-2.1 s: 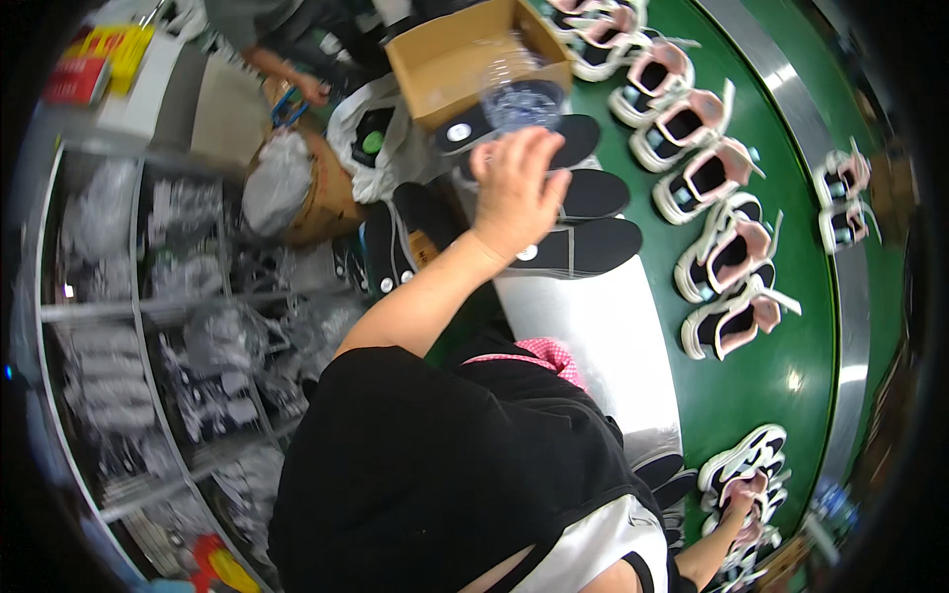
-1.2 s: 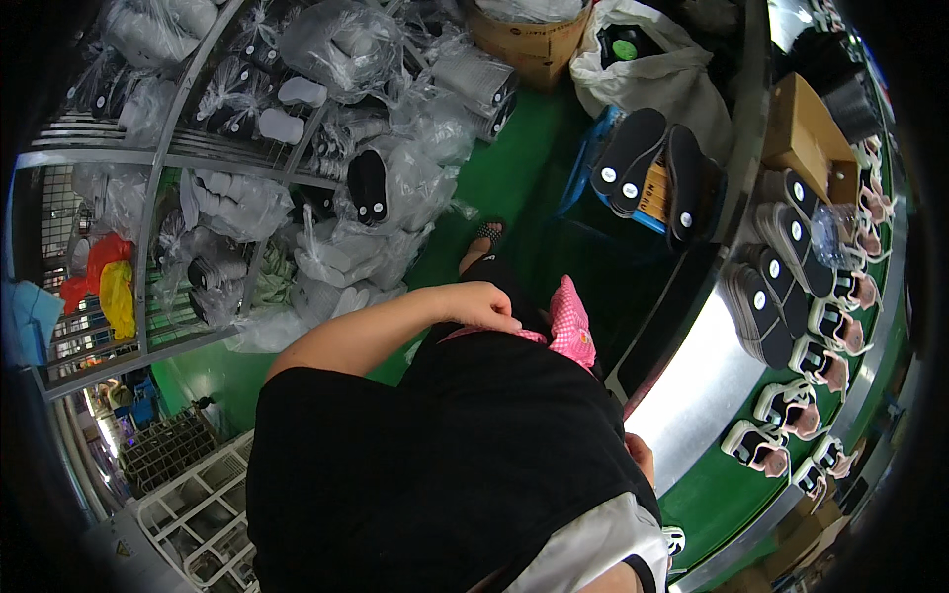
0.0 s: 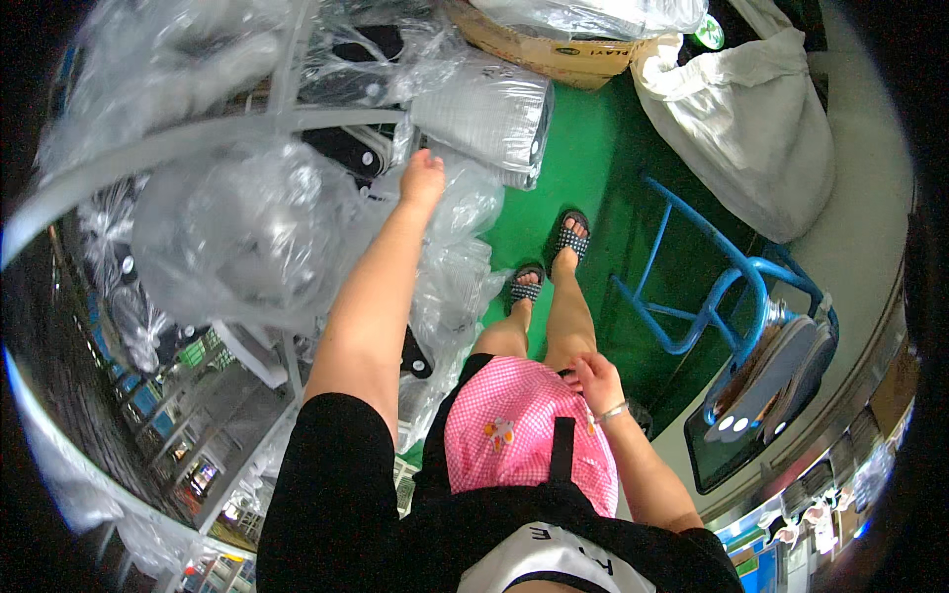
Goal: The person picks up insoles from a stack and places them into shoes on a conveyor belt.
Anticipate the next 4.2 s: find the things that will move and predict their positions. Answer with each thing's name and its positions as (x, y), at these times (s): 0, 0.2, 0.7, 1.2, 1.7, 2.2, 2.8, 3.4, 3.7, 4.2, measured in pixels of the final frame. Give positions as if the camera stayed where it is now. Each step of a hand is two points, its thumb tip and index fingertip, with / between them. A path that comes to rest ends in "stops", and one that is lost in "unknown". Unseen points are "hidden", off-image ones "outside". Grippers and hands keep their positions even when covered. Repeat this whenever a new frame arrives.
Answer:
clear plastic bag of insoles: (477, 113) (477, 113) (488, 110) (514, 118) (459, 118) (455, 124) (479, 93) (452, 88) (449, 82) (474, 75)
left hand: (440, 157)/(426, 153) (432, 126)/(424, 124) (443, 104)/(421, 116) (507, 133)/(489, 143) (454, 193)/(455, 187) (438, 210)/(418, 187) (460, 144)/(447, 129) (410, 77)/(388, 48) (406, 78)/(390, 51) (427, 90)/(421, 79)
right hand: (575, 358)/(571, 358) (580, 269)/(576, 270) (534, 129)/(553, 132) (581, 158)/(566, 171) (526, 140)/(529, 133) (436, 188)/(434, 171) (455, 189)/(438, 168) (495, 105)/(492, 75) (470, 80)/(463, 71) (453, 100)/(458, 90)

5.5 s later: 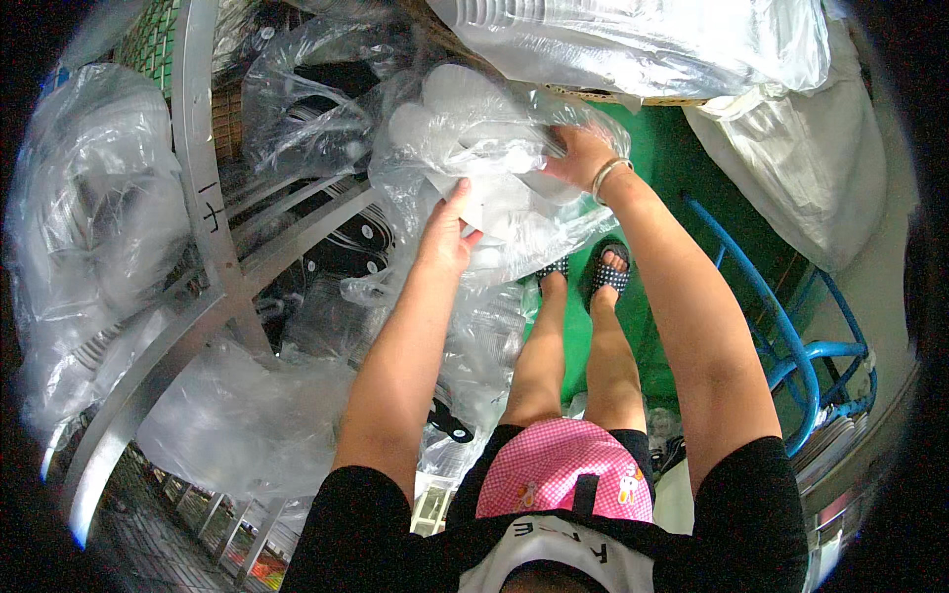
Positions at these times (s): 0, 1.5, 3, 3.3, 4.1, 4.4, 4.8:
stack of black insoles: (489, 185) outside (691, 586) (692, 591) outside stops
left hand: (463, 181)/(465, 184) outside (701, 573)/(698, 581) (702, 584)/(727, 567) (701, 582)/(724, 557) (717, 585)/(734, 572) (676, 585)/(682, 569)
right hand: (541, 166)/(556, 134) outside (678, 588)/(673, 575) (678, 584)/(671, 584) (647, 580)/(647, 585) outside (599, 588)/(597, 570)

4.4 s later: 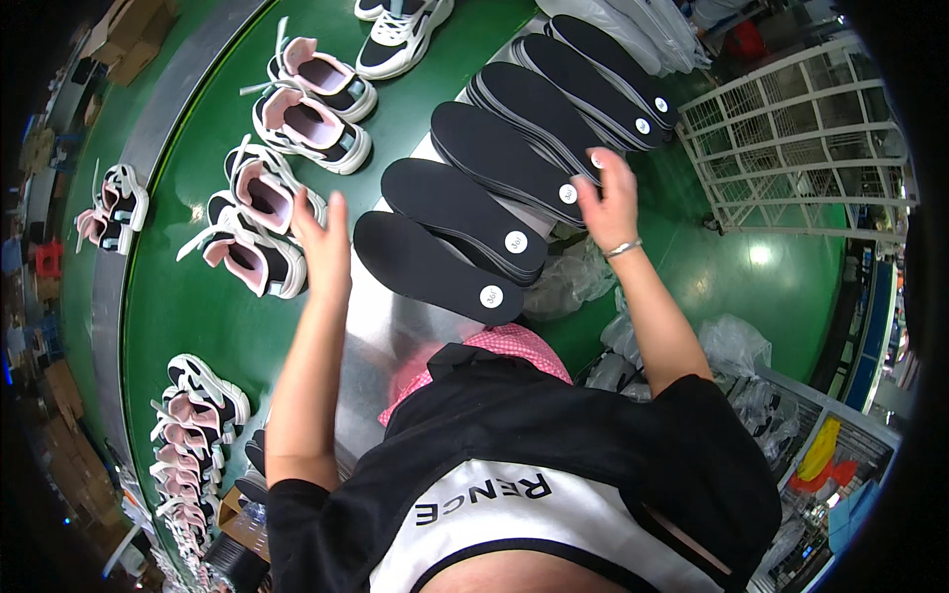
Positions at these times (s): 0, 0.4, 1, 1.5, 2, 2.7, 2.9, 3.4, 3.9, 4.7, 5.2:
black, white and pink sneaker: (255, 249) (255, 249) (255, 249) (255, 249) (246, 245) (266, 259) (269, 266) (265, 271) (263, 273) (264, 275) (256, 271)
black insole: hidden hidden hidden hidden hidden (416, 242) (300, 276) (255, 279) (257, 272) (257, 283) (264, 273)
left hand: (336, 195)/(302, 190) (452, 85)/(441, 93) (429, 97)/(418, 94) (303, 296)/(290, 290) (309, 265)/(286, 257) (241, 252)/(232, 248) (231, 258)/(233, 253) (229, 268)/(242, 268) (259, 281)/(237, 272) (259, 288)/(242, 276) (257, 289)/(239, 268)
right hand: (576, 180)/(594, 147) (633, 182)/(618, 178) (670, 114)/(648, 105) (506, 223)/(507, 181) (484, 271)/(470, 223) (483, 257)/(480, 208) (393, 262)/(390, 248) (285, 282)/(286, 270) (288, 281)/(290, 275) (318, 288)/(321, 278) (319, 291)/(311, 288)

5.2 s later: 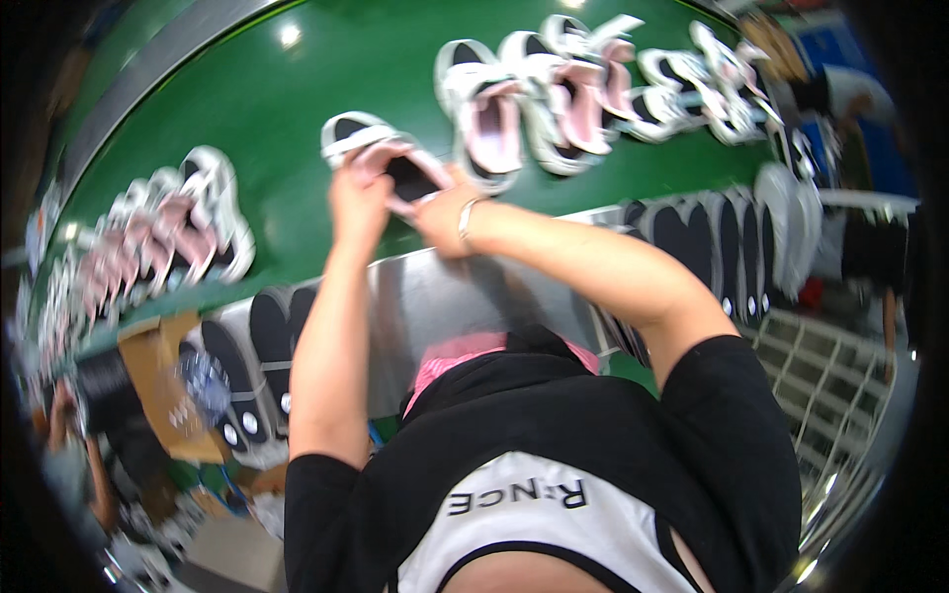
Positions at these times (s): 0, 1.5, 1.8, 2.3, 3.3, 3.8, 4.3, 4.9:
clear cut plastic bottle: (196, 388) (196, 388) (196, 388) (196, 388) (196, 388) (196, 388) (196, 388) (546, 275)
black, white and pink sneaker: (385, 163) (341, 179) stops
black, white and pink sneaker: (480, 116) (472, 155) (466, 151) (469, 156) (475, 152) (473, 154) (406, 142) (417, 134)
black insole: (409, 178) (353, 190) stops
black insole: hidden (502, 163) (487, 155) (485, 154) (496, 161) (505, 176) (421, 145) (416, 143)
left hand: (381, 182)/(377, 146) (465, 125)/(443, 114) (464, 126)/(442, 117) (461, 128)/(441, 120) (467, 123)/(446, 116) (488, 116)/(486, 119) (379, 155)/(349, 134) (530, 323)/(542, 307)
right hand: (443, 238)/(427, 225) (543, 195)/(541, 169) (516, 182)/(517, 181) (507, 183)/(488, 174) (535, 209)/(530, 202) (489, 133)/(490, 148) (589, 167)/(577, 167) (609, 273)/(595, 261)

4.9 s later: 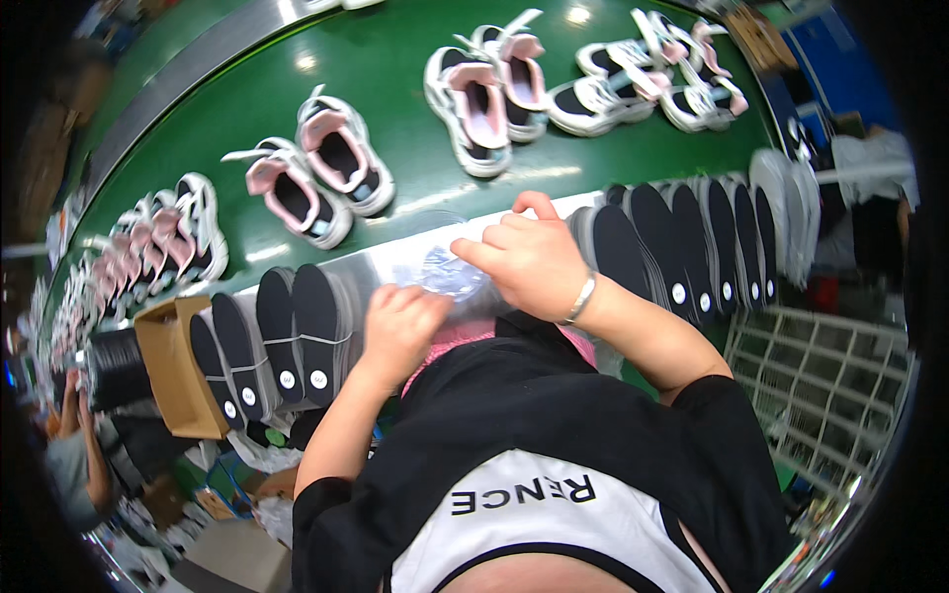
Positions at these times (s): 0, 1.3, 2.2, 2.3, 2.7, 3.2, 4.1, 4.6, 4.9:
clear cut plastic bottle: (449, 271) (563, 260) stops
black, white and pink sneaker: (469, 111) (458, 148) (456, 147) (458, 148) (460, 145) (460, 145) (407, 136) stops
black, white and pink sneaker: (513, 82) (513, 82) (513, 82) (513, 82) (513, 82) (513, 82) (503, 110) (513, 132) (504, 135)
black insole: hidden (473, 138) (468, 140) (470, 141) (472, 139) (477, 148) (412, 146) stops
black insole: hidden hidden hidden hidden hidden hidden (679, 221) (663, 197) (529, 142)
left hand: (430, 316)/(439, 300) (455, 118)/(439, 109) (456, 153)/(441, 121) (456, 152)/(443, 121) (457, 148)/(444, 121) (454, 146)/(447, 120) (526, 150)/(524, 141) (508, 102)/(488, 97) (501, 106)/(488, 106)
right hand: (494, 261)/(473, 249) (495, 161)/(496, 159) (464, 174)/(469, 169) (466, 178)/(464, 166) (468, 169)/(464, 155) (510, 200)/(499, 193) (674, 256)/(690, 235) (656, 193)/(654, 208) (537, 156)/(540, 154)

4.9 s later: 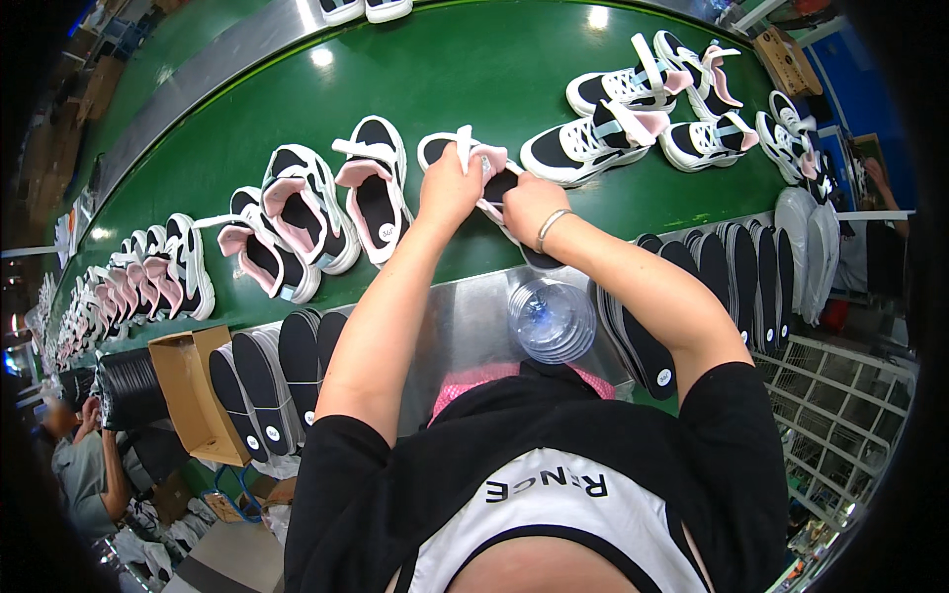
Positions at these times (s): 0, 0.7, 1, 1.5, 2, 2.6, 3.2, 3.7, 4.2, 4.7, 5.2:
black, white and pink sneaker: (482, 185) (481, 186) (483, 189) (484, 189) (482, 187) (444, 174) stops
black, white and pink sneaker: (589, 145) (589, 145) (589, 145) (589, 145) (589, 145) (575, 150) (542, 107) (534, 160) (540, 166) (540, 169) (542, 174)
black, white and pink sneaker: (623, 90) (623, 90) (623, 90) (623, 90) (623, 90) (623, 90) (613, 85) (600, 146) stops
black insole: (507, 196) (500, 187) (499, 190) (501, 191) (504, 198) (449, 188) stops
black insole: hidden hidden hidden hidden hidden hidden hidden (681, 312) (683, 299) (572, 167) (578, 183)
left hand: (476, 157)/(465, 153) (471, 160)/(460, 160) (471, 161)/(459, 159) (471, 156)/(459, 157) (460, 163)/(452, 162) (428, 135)/(410, 113) (522, 194)/(505, 168) (542, 156)/(519, 125) (546, 136)/(527, 129) (546, 163)/(530, 142) (546, 173)/(531, 152)
right hand: (516, 210)/(520, 206) (513, 213)/(511, 211) (514, 221)/(498, 206) (530, 230)/(526, 222) (531, 245)/(514, 232) (650, 147)/(641, 116) (596, 129)/(602, 108) (673, 292)/(687, 270) (674, 344)/(695, 317) (574, 193)/(575, 189) (594, 215)/(598, 208)

